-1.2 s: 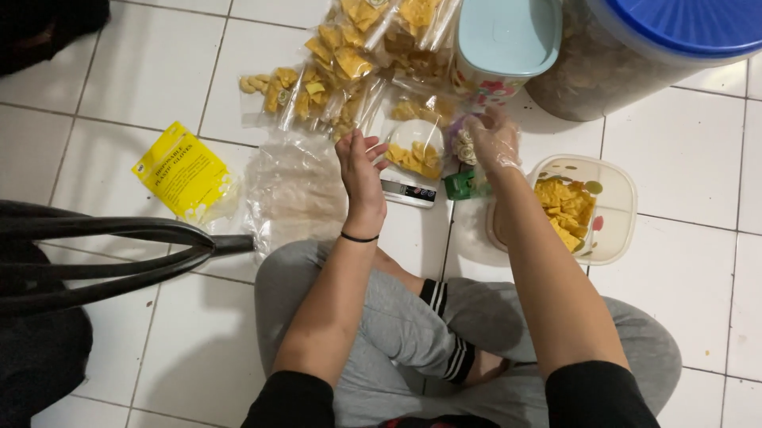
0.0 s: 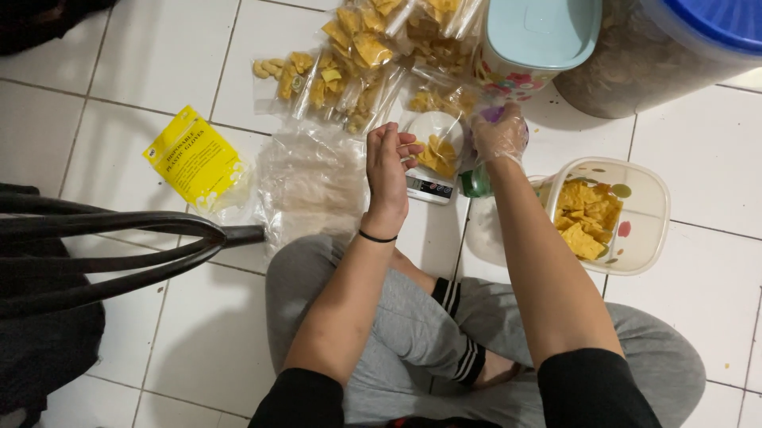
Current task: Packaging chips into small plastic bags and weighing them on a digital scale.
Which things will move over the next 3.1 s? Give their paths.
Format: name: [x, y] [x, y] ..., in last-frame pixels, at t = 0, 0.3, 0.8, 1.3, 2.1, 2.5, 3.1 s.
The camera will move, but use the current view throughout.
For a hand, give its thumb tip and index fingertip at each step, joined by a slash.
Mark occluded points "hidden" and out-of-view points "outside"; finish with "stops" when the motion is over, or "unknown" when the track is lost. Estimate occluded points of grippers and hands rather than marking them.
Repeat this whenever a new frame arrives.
small clear plastic bag of yellow chips: [439, 149] [440, 152] [487, 169] [532, 238] [547, 248] [579, 263] [599, 279]
left hand: [391, 124]/[397, 127] [396, 126]/[398, 128] [423, 142]/[397, 138] [487, 193]/[471, 184] [516, 226]/[509, 217] [543, 212]/[531, 212] [568, 211]/[560, 187]
right hand: [474, 120]/[491, 115] [462, 123]/[463, 120] [547, 152]/[544, 150] [529, 237]/[529, 230] [523, 249]/[534, 242] [582, 238]/[570, 248] [590, 250]/[588, 250]

